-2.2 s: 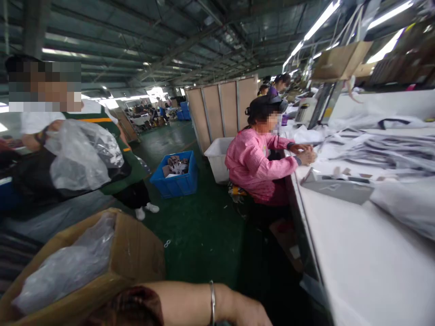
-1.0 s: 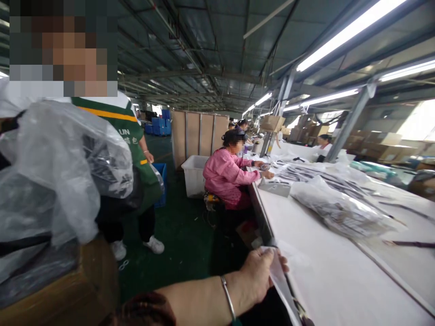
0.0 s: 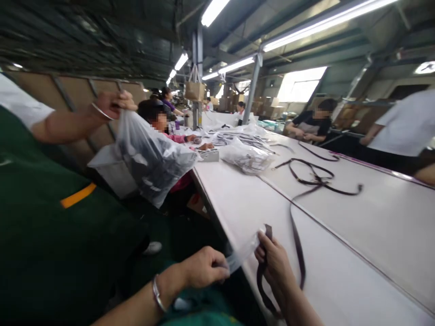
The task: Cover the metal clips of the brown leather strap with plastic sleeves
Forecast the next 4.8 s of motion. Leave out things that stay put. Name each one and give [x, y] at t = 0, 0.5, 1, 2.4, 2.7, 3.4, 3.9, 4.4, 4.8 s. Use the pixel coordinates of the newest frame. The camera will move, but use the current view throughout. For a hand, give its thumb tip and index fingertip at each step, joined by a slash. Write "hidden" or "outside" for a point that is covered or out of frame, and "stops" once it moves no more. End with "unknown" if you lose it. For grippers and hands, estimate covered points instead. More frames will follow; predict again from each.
brown leather strap with metal clips: [298, 246] [304, 240] [305, 248] [313, 259] [313, 262] [315, 260] [314, 259] [315, 262] [311, 259]
translucent plastic sleeve: [241, 255] [250, 269] [246, 228] [246, 224] [231, 210] [262, 219] [259, 221] [230, 208] [221, 206]
left hand: [227, 274]/[226, 279] [230, 298]/[227, 305] [244, 252]/[235, 257] [255, 246]/[247, 252] [244, 231]/[235, 235] unknown
right hand: [258, 229]/[261, 238] [281, 225]/[284, 233] [275, 229]/[270, 231] [263, 233]/[257, 239] [264, 236]/[254, 234] [273, 234]/[276, 239] [265, 237]/[267, 242] [265, 238]/[249, 233] [246, 244]/[234, 234]

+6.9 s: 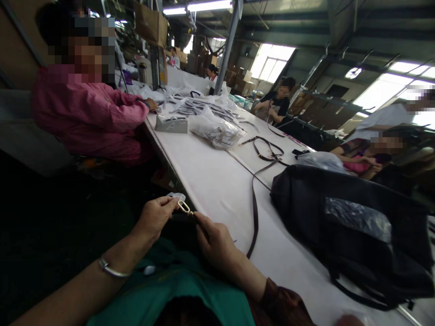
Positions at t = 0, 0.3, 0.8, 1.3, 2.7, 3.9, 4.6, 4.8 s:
brown leather strap with metal clips: [256, 222] [256, 222] [251, 223] [246, 223] [246, 228] [246, 233] stops
translucent plastic sleeve: [177, 197] [171, 195] [172, 194] [174, 199] [170, 205] [181, 208] [177, 211] [168, 211]
left hand: [182, 198]/[181, 205] [181, 200]/[181, 203] [180, 199]/[180, 205] [182, 204]/[181, 211] [176, 214]/[174, 221] [183, 216]/[182, 213] [175, 219]/[174, 224] [175, 222]/[175, 226]
right hand: [198, 228]/[193, 213] [199, 227]/[194, 214] [197, 227]/[188, 223] [201, 223]/[190, 217] [188, 226]/[181, 226] [185, 221]/[180, 216] [186, 227]/[186, 228] [185, 231]/[185, 233]

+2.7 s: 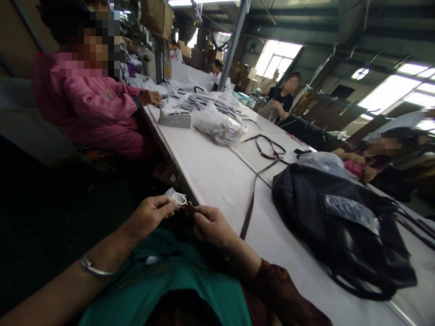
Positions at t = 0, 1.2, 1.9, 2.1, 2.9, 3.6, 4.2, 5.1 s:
brown leather strap with metal clips: [247, 220] [247, 225] [248, 227] [250, 226] [228, 223] [165, 202] [214, 185] [205, 195]
translucent plastic sleeve: [174, 196] [185, 199] [180, 202] [172, 202] [147, 203] [112, 210] [102, 221] [121, 210]
left hand: [180, 204]/[178, 211] [187, 207]/[185, 204] [178, 209]/[177, 214] [178, 212]/[178, 216] [161, 217]/[161, 221] [114, 199]/[118, 197] [108, 194]/[104, 202] [110, 191]/[117, 193]
right hand: [192, 215]/[184, 215] [189, 211]/[184, 206] [189, 217]/[189, 218] [188, 221]/[188, 223] [166, 216]/[167, 218] [177, 212]/[173, 203] [122, 195]/[129, 195] [137, 202]/[137, 198]

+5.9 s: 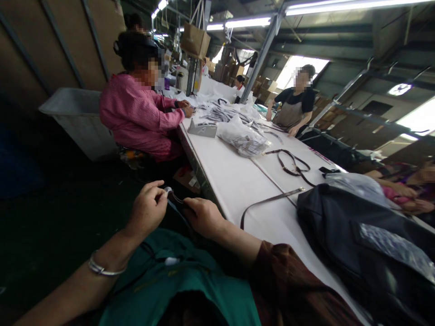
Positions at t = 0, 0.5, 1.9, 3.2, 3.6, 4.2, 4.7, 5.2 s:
brown leather strap with metal clips: [245, 213] [252, 214] [266, 224] [256, 222] [256, 227] [276, 230] [191, 206] [264, 207]
translucent plastic sleeve: [170, 195] [171, 190] [165, 191] [175, 198] [176, 199] [173, 188] [163, 227] [175, 223]
left hand: [166, 193]/[166, 197] [171, 196]/[172, 198] [182, 205]/[183, 208] [180, 206]/[181, 206] [181, 209]/[183, 213] [179, 202]/[180, 205] [164, 197]/[165, 203] [188, 188]/[190, 193]
right hand: [184, 210]/[182, 208] [185, 212]/[181, 204] [185, 203]/[183, 202] [189, 206]/[190, 213] [185, 215]/[187, 219] [188, 212]/[188, 211] [202, 215]/[196, 212] [187, 182]/[188, 181]

